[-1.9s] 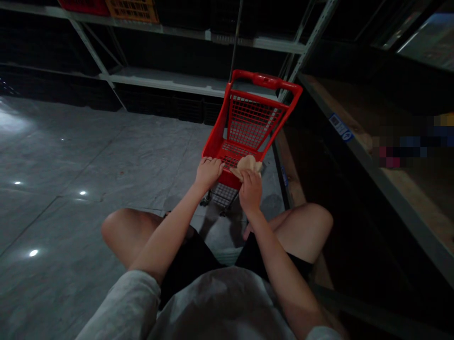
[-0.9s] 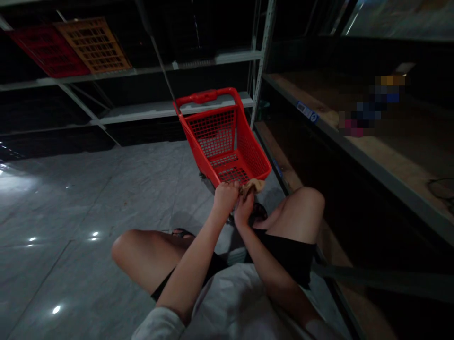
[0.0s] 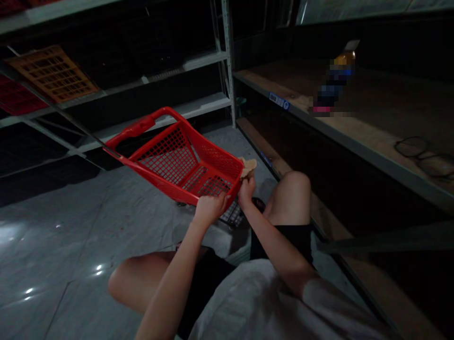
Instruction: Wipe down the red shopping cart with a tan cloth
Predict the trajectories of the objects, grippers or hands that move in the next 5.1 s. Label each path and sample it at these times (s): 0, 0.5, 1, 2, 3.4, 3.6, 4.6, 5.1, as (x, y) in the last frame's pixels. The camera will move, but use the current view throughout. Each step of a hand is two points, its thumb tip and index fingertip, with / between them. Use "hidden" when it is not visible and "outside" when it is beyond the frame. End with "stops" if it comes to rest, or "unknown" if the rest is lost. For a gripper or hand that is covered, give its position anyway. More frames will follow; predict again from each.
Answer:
red shopping cart: (186, 165) (181, 167) (182, 162) (176, 166) (188, 174) (189, 174) (187, 176) (185, 171)
tan cloth: (248, 168) (240, 179) (234, 196) (189, 193) (178, 197) (138, 168) (142, 179) (183, 207)
left hand: (226, 197)/(221, 198) (225, 194)/(218, 195) (227, 194)/(225, 188) (194, 195)/(182, 192) (182, 198)/(170, 190) (139, 169)/(126, 163) (143, 181)/(132, 173) (194, 209)/(182, 200)
right hand: (244, 178)/(243, 171) (239, 185)/(239, 176) (225, 205)/(227, 193) (194, 181)/(189, 186) (165, 179)/(162, 179) (169, 181)/(163, 182) (173, 184)/(163, 187) (177, 178)/(166, 183)

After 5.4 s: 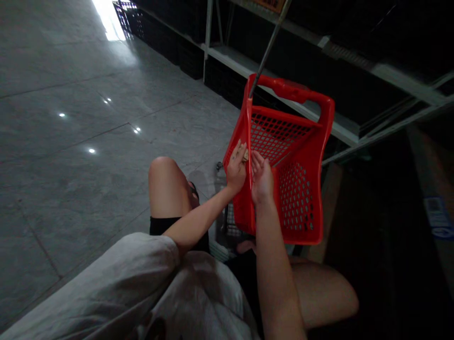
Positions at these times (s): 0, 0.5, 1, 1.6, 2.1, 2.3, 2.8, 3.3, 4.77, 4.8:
red shopping cart: (280, 162) (276, 161) (281, 165) (288, 170) (291, 167) (288, 161) (281, 162) (290, 161) (303, 164) (302, 162)
tan cloth: (245, 156) (256, 201) (265, 222) (265, 159) (249, 129) (254, 156) (246, 134) (276, 88) (275, 158) (278, 158)
left hand: (244, 157)/(248, 143) (250, 205)/(255, 187) (261, 223)/(270, 206) (267, 162)/(280, 161) (268, 139)/(267, 139) (280, 167)/(278, 166) (251, 136)/(260, 137) (245, 47)/(236, 22) (300, 142)/(272, 142) (299, 142)/(273, 143)
right hand: (266, 157)/(253, 149) (264, 192)/(255, 182) unknown

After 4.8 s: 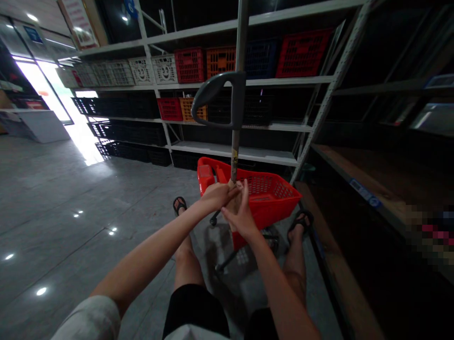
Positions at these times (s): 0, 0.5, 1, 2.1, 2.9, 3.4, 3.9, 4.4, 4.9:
red shopping cart: (250, 198) (246, 192) (244, 193) (248, 197) (249, 197) (247, 195) (243, 195) (236, 195) (231, 203)
tan cloth: (233, 203) (248, 204) (268, 204) (247, 225) (265, 215) (254, 233) (244, 234) (260, 202) (246, 184)
left hand: (238, 188)/(228, 193) (237, 191)/(227, 205) (240, 196)/(232, 205) (234, 200)/(229, 208) (237, 205)/(230, 213) (240, 206)/(234, 212) (243, 207)/(234, 217) (243, 214)/(250, 215) (223, 194)/(227, 200)
right hand: (224, 206)/(243, 180) (261, 208)/(253, 199) (265, 206)/(266, 198) (244, 229)/(247, 219) (265, 217)/(267, 213) (251, 233)/(251, 230) (250, 233)/(254, 230) (262, 195)/(266, 183) (258, 181)/(261, 171)

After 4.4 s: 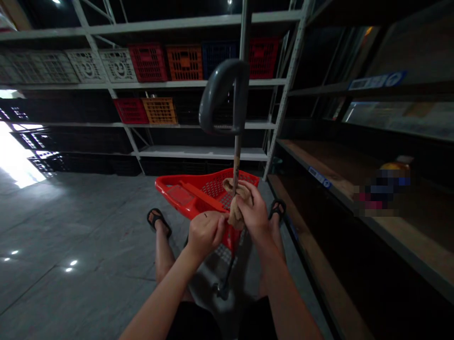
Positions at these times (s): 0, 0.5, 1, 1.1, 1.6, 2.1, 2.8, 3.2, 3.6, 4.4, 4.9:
red shopping cart: (211, 200) (208, 208) (213, 207) (214, 204) (217, 202) (220, 197) (220, 201) (225, 198) (222, 200) (226, 201) (226, 194)
tan cloth: (236, 203) (220, 187) (232, 169) (237, 177) (260, 207) (223, 195) (271, 194) (228, 191) (253, 201) (246, 191) (230, 210)
left hand: (220, 219)/(228, 218) (199, 201)/(204, 207) (212, 202)/(213, 208) (217, 201)/(218, 208) (195, 188)/(197, 189) (196, 192)/(194, 200) (203, 190)/(201, 198) (210, 194)/(208, 202) (196, 197)/(193, 207) (205, 198)/(204, 209) (232, 217)/(226, 193)
right hand: (237, 196)/(239, 183) (232, 183)/(234, 172) (253, 149)/(257, 131) (257, 169)/(257, 152) (259, 223)/(247, 209) (211, 210)/(203, 197) (276, 202)/(277, 192) (224, 219)/(216, 206) (254, 197)/(248, 188) (250, 209)/(246, 191) (231, 221)/(232, 190)

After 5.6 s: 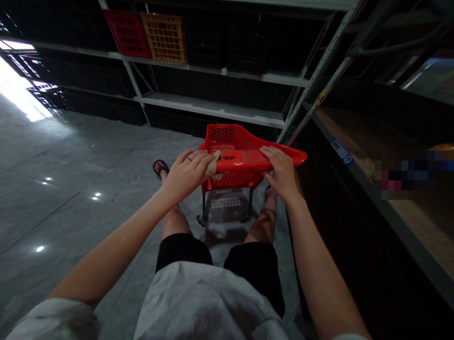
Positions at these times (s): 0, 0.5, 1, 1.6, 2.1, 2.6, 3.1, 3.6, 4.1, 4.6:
red shopping cart: (238, 159) (233, 155) (230, 149) (230, 162) (226, 162) (225, 163) (223, 160) (231, 166) (236, 166) (232, 163)
tan cloth: (213, 165) (234, 169) (224, 161) (213, 166) (243, 167) (208, 178) (209, 163) (221, 163) (228, 169) (229, 191)
left hand: (211, 172)/(217, 157) (236, 167)/(230, 150) (225, 153)/(218, 154) (206, 161)/(210, 159) (248, 190)/(251, 176) (213, 181)/(211, 168) (208, 153)/(214, 156) (225, 152)/(223, 161) (229, 192)/(232, 183) (242, 195)/(241, 193)
right hand: (265, 170)/(260, 149) (260, 168)/(252, 148) (239, 162)/(225, 150) (255, 169)/(249, 179) (256, 168)/(252, 181) (236, 170)/(233, 168) (244, 178)/(238, 173) (256, 182)/(252, 181) (266, 178)/(268, 181) (260, 174)/(263, 177)

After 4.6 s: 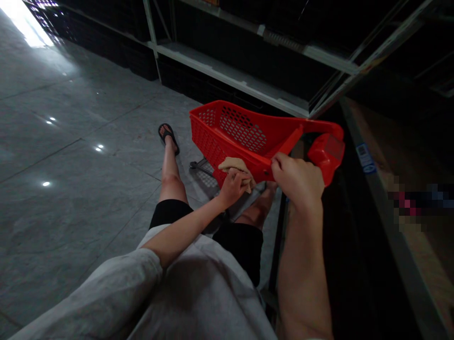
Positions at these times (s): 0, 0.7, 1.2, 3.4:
tan cloth: (236, 171) (223, 180) (238, 149) (217, 165)
left hand: (248, 179)/(248, 176) (230, 185)/(231, 184) (259, 166)/(264, 154) (235, 172)/(237, 162)
right hand: (278, 160)/(277, 165) (272, 160)/(274, 165) (267, 170)/(267, 177) (240, 162)/(240, 160)

